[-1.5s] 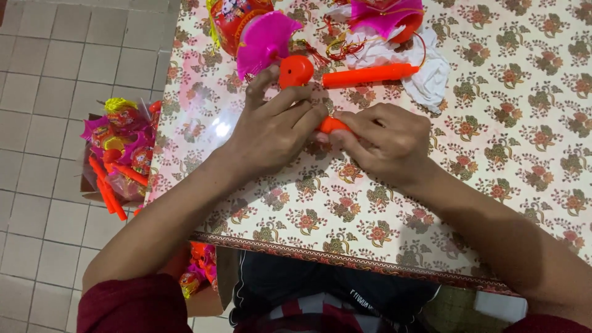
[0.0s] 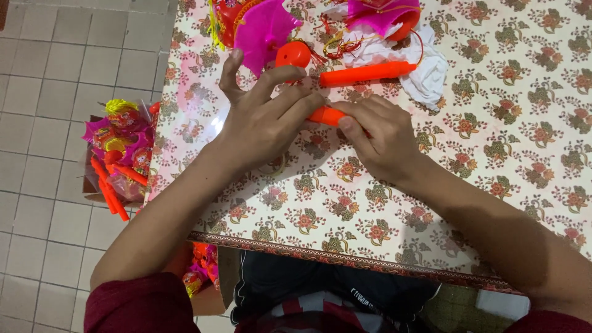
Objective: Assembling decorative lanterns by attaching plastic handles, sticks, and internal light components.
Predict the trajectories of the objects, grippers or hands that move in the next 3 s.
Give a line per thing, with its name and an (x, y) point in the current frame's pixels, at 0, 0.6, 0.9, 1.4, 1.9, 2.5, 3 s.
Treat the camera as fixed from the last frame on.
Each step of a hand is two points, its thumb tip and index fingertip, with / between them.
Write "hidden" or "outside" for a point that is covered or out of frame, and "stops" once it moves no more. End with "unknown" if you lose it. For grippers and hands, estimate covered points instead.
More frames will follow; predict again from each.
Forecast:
orange plastic handle tube: (331, 117) (330, 116) (338, 121) (333, 118) (355, 119) (343, 120) (325, 136)
small orange handle cap: hidden hidden (312, 112) (308, 112) (292, 120) stops
blue and white battery: hidden hidden hidden hidden (330, 108) (271, 113) (262, 162)
left hand: (318, 97)/(320, 100) (319, 98)/(319, 101) (315, 108)/(310, 105) (311, 113)/(299, 109) (321, 123)/(323, 91) (272, 96)/(282, 91) (272, 156)/(276, 152)
right hand: (342, 119)/(331, 105) (336, 120)/(331, 107) (327, 127)/(336, 106) (328, 125)/(333, 105) (343, 119)/(349, 93) (339, 124)/(340, 102) (323, 141)/(322, 123)

